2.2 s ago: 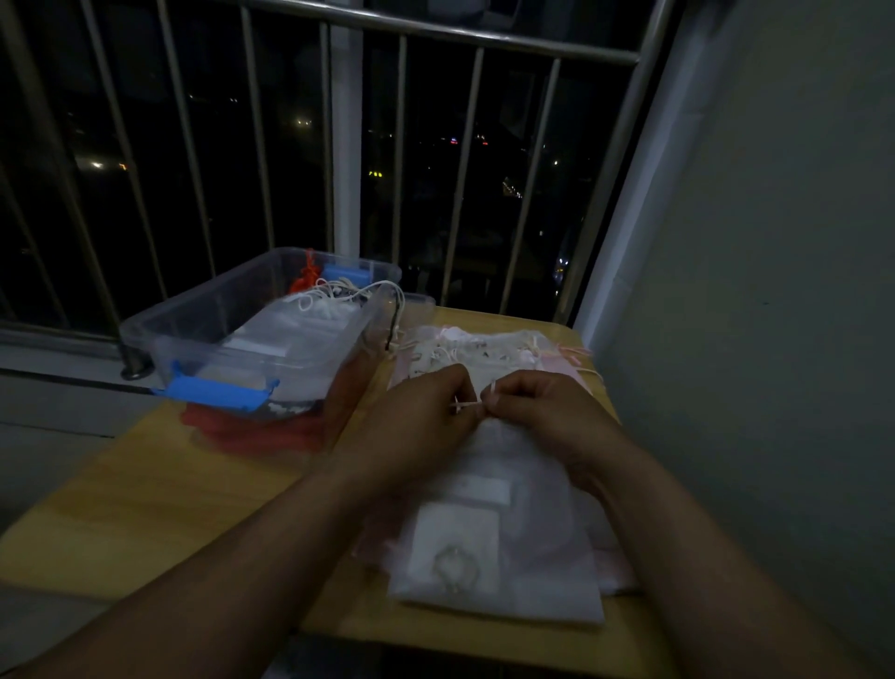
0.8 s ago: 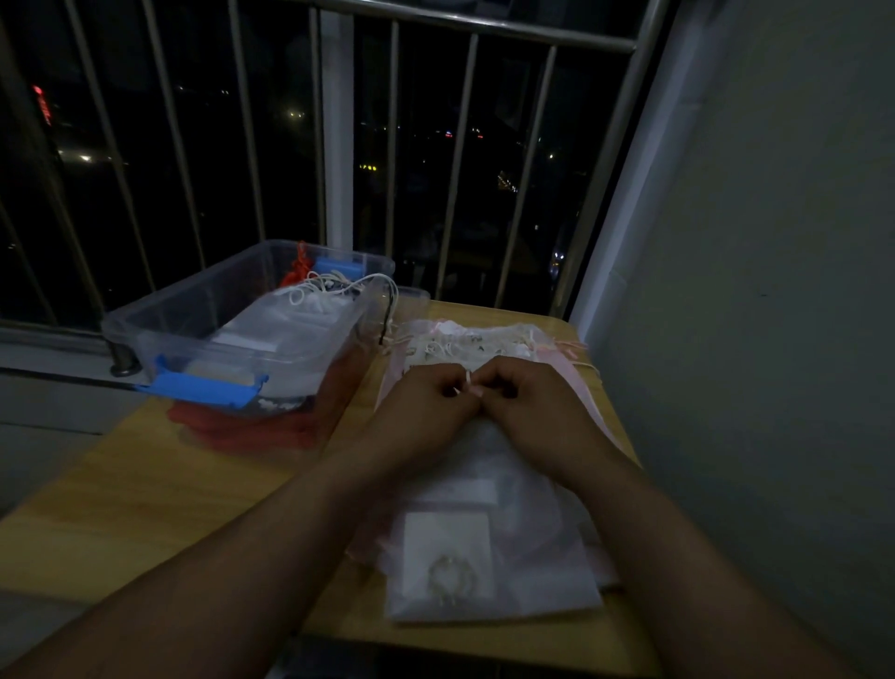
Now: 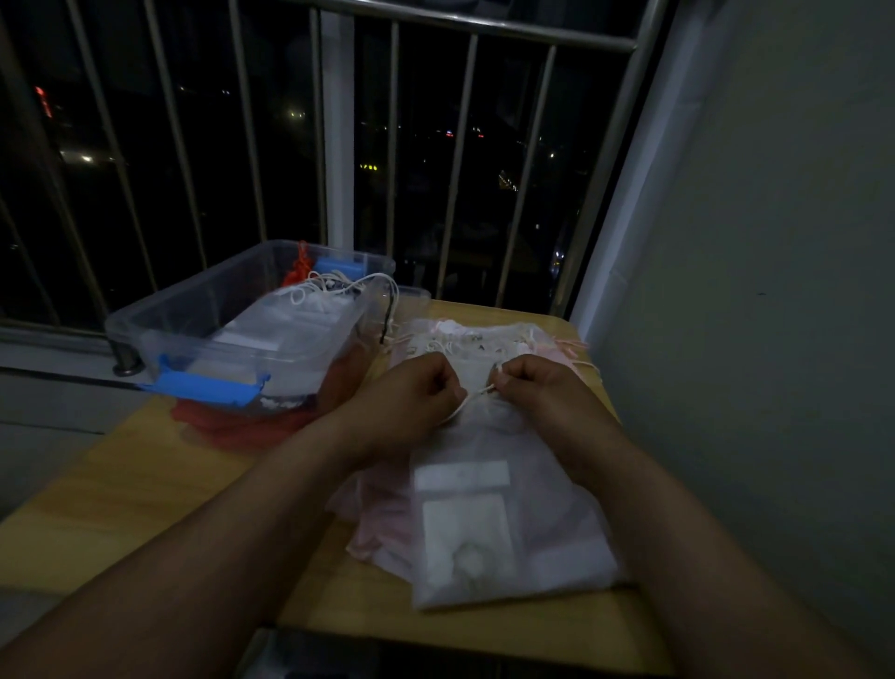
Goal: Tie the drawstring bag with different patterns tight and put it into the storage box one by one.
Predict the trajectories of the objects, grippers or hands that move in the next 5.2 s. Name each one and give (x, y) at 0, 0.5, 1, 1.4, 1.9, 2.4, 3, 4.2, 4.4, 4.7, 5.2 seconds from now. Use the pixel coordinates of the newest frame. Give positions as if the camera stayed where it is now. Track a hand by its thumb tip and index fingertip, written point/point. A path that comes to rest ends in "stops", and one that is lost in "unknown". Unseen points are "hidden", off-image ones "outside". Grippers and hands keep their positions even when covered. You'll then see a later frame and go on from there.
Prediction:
white drawstring bag with ring card: (503, 504) (497, 499) (493, 491) (501, 433) (387, 243) (281, 327) stops
white drawstring bag with green-printed sachet: hidden hidden hidden hidden (460, 439) (460, 439) (460, 439) (473, 430) (471, 434) (472, 439) (468, 470)
left hand: (464, 387)/(454, 400) (454, 402)/(442, 403) (447, 382)/(436, 392) (476, 382)/(473, 404) (324, 213)/(346, 191) (274, 241)/(254, 196) (443, 384)/(438, 365) (433, 369)/(420, 402) (436, 360)/(445, 394) (436, 386)/(465, 363) (419, 342)/(451, 365)
right hand: (495, 377)/(488, 385) (497, 379)/(495, 395) (502, 382)/(501, 386) (542, 355)/(530, 353) (512, 311)/(483, 333) (450, 335)/(434, 337) (516, 361)/(503, 355) (512, 377)/(514, 393) (516, 375)/(502, 373) (516, 352)/(502, 358) (516, 340)/(495, 345)

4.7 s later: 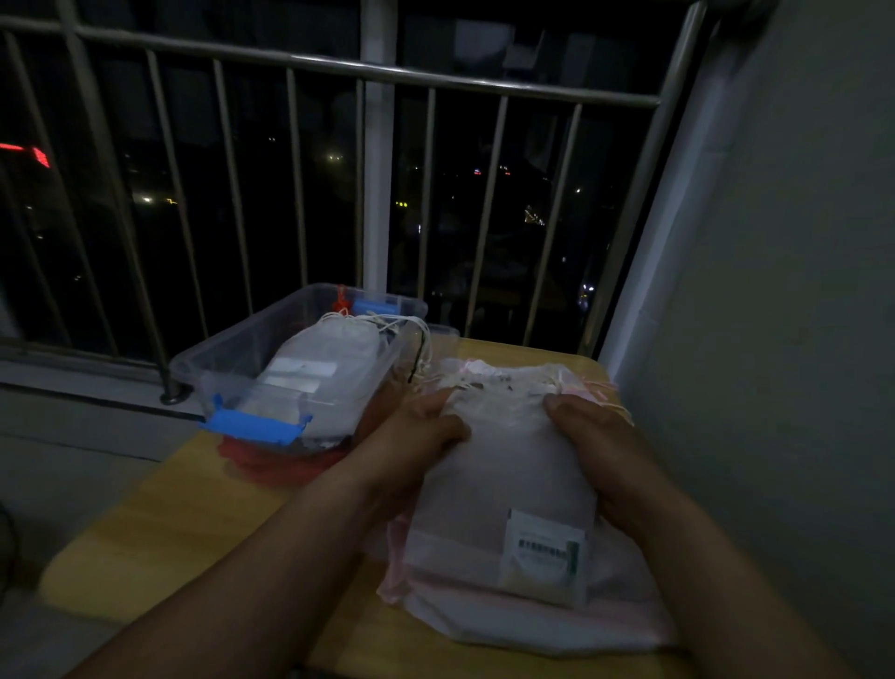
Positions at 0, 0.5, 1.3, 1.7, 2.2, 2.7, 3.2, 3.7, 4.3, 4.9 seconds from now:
white drawstring bag with green-printed sachet: (503, 493) (501, 522) (513, 549) (523, 582) (546, 581) (506, 574) (482, 594) (476, 583) (488, 575) (496, 580)
left hand: (464, 429)/(493, 408) (449, 387)/(480, 410) (432, 388)/(433, 408) (481, 395)/(504, 416) (498, 400)/(510, 422) (485, 388)/(506, 398) (472, 364)/(502, 377) (500, 407)/(505, 413) (494, 439)/(486, 462) (492, 459)/(491, 464)
right hand: (543, 398)/(530, 403) (544, 387)/(524, 393) (589, 412)/(618, 433) (561, 397)/(549, 415) (515, 431)/(509, 430) (497, 436)/(485, 442) (481, 465)/(477, 484) (497, 450)/(490, 466) (502, 446)/(502, 454) (503, 447)/(504, 442)

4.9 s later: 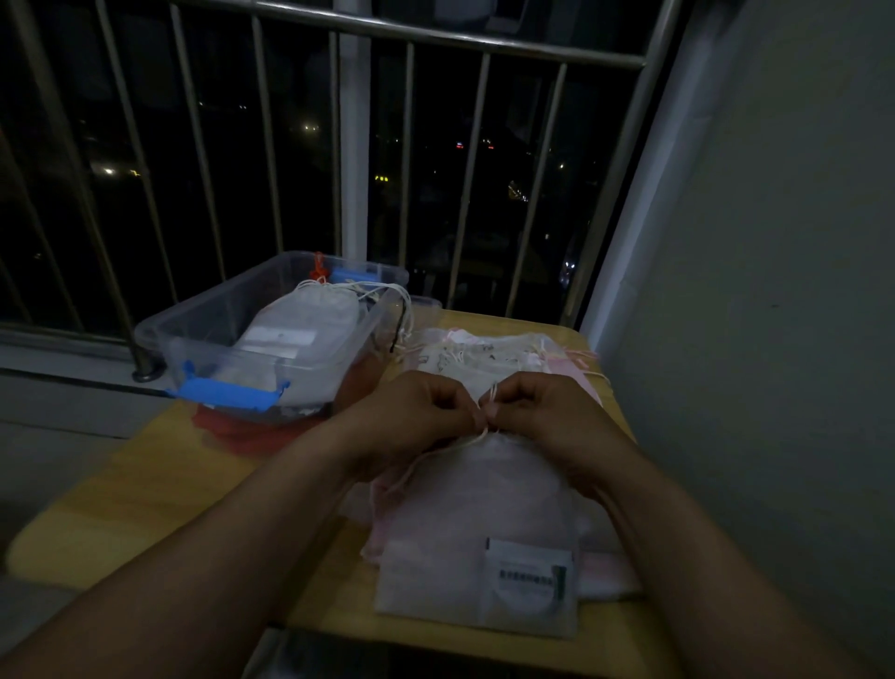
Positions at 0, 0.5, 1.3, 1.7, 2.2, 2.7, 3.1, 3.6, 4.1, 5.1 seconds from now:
white drawstring bag with green-printed sachet: (480, 535) (488, 539) (494, 497) (497, 484) (503, 394) (289, 278) (313, 326) (299, 321) stops
white drawstring bag with purple packet: hidden hidden hidden hidden hidden hidden hidden (481, 414) (481, 414) (512, 439)
left hand: (476, 423)/(475, 428) (488, 420)/(469, 437) (470, 380)/(451, 401) (466, 372)/(455, 401) (475, 311)/(470, 341) (242, 194)/(232, 174) (304, 296)/(299, 312) (463, 310)/(463, 294) (434, 408)/(422, 393) (451, 384)/(451, 416)
right hand: (486, 411)/(487, 406) (488, 401)/(482, 408) (501, 380)/(496, 390) (521, 372)/(514, 381) (546, 351)/(530, 344) (349, 250)/(339, 239) (384, 282)/(361, 285) (527, 343)/(516, 335) (526, 412)/(526, 403) (550, 404)/(530, 393)

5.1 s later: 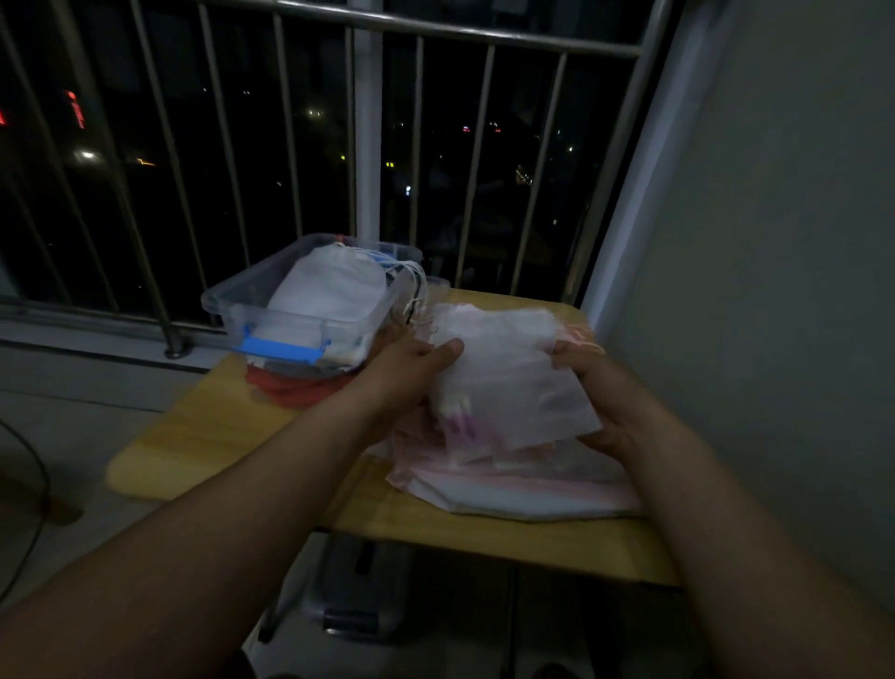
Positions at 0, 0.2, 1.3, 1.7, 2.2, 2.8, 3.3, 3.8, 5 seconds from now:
white drawstring bag with purple packet: (510, 389) (506, 399) (506, 453) (494, 459) (495, 446) (496, 451) (507, 497) (523, 488) (508, 474)
left hand: (459, 344)/(459, 372) (443, 376)/(448, 386) (460, 342)/(480, 350) (446, 342)/(463, 346) (432, 339)/(455, 349) (434, 336)/(459, 352) (424, 336)/(423, 348) (462, 332)/(473, 354) (469, 310)/(489, 325)
right hand: (543, 361)/(526, 352) (538, 338)/(533, 341) (546, 340)/(529, 346) (547, 334)/(523, 349) (565, 335)/(554, 333) (588, 328)/(587, 343) (617, 347)/(629, 362) (607, 322)/(621, 338) (499, 362)/(489, 365)

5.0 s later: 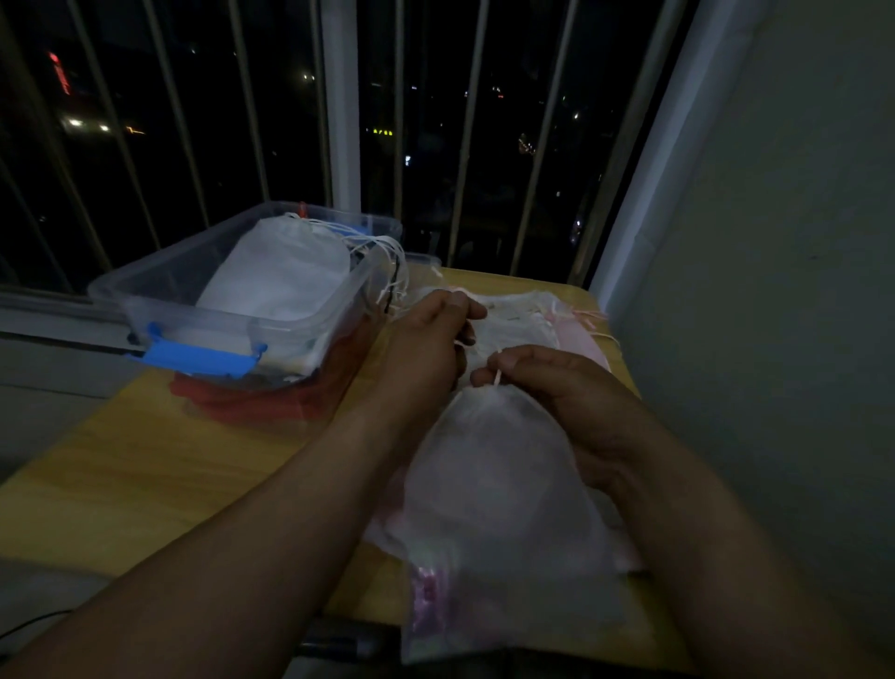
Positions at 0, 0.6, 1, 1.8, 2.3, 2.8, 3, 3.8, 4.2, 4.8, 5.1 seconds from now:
white drawstring bag with purple packet: (503, 518) (513, 556) (502, 532) (503, 535) (504, 534) (507, 528) (515, 534) (502, 528) (502, 498) (515, 518) (516, 477)
left hand: (456, 300)/(482, 320) (443, 266)/(471, 267) (488, 296)/(488, 298) (479, 381)/(469, 406) (488, 390)/(479, 388) (494, 387)/(484, 401) (490, 389)/(478, 403) (490, 380)/(475, 398) (473, 357)/(458, 382) (461, 396)/(441, 407) (467, 371)/(487, 420)
right hand: (494, 369)/(481, 374) (465, 403)/(447, 404) (494, 368)/(480, 381) (489, 384)/(485, 383) (493, 381)/(489, 375) (497, 369)/(489, 362) (495, 370)/(488, 369) (493, 364)/(486, 378) (509, 358)/(501, 368) (516, 362)/(511, 380) (547, 333)/(538, 348)

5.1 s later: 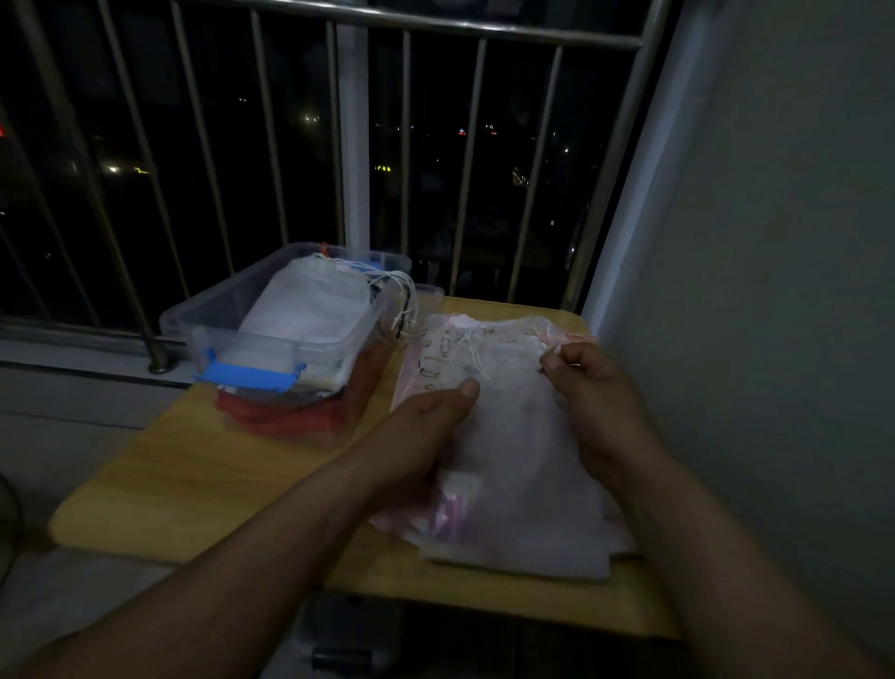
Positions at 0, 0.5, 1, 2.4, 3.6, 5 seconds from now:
white drawstring bag with purple packet: (517, 473) (482, 360) (287, 297) (306, 321) stops
white drawstring bag with black cable: (482, 382) (482, 382) (482, 382) (482, 382) (496, 463) (508, 480)
left hand: (473, 384)/(491, 426) (414, 289)/(418, 322) (273, 231)/(270, 225) (458, 381)/(446, 372) (444, 392)/(453, 361) (445, 350)/(467, 359)
right hand: (540, 352)/(533, 365) (512, 325)/(506, 348) (358, 259)/(369, 252) (549, 399)/(545, 399) (539, 417)/(518, 406) (540, 355)/(525, 359)

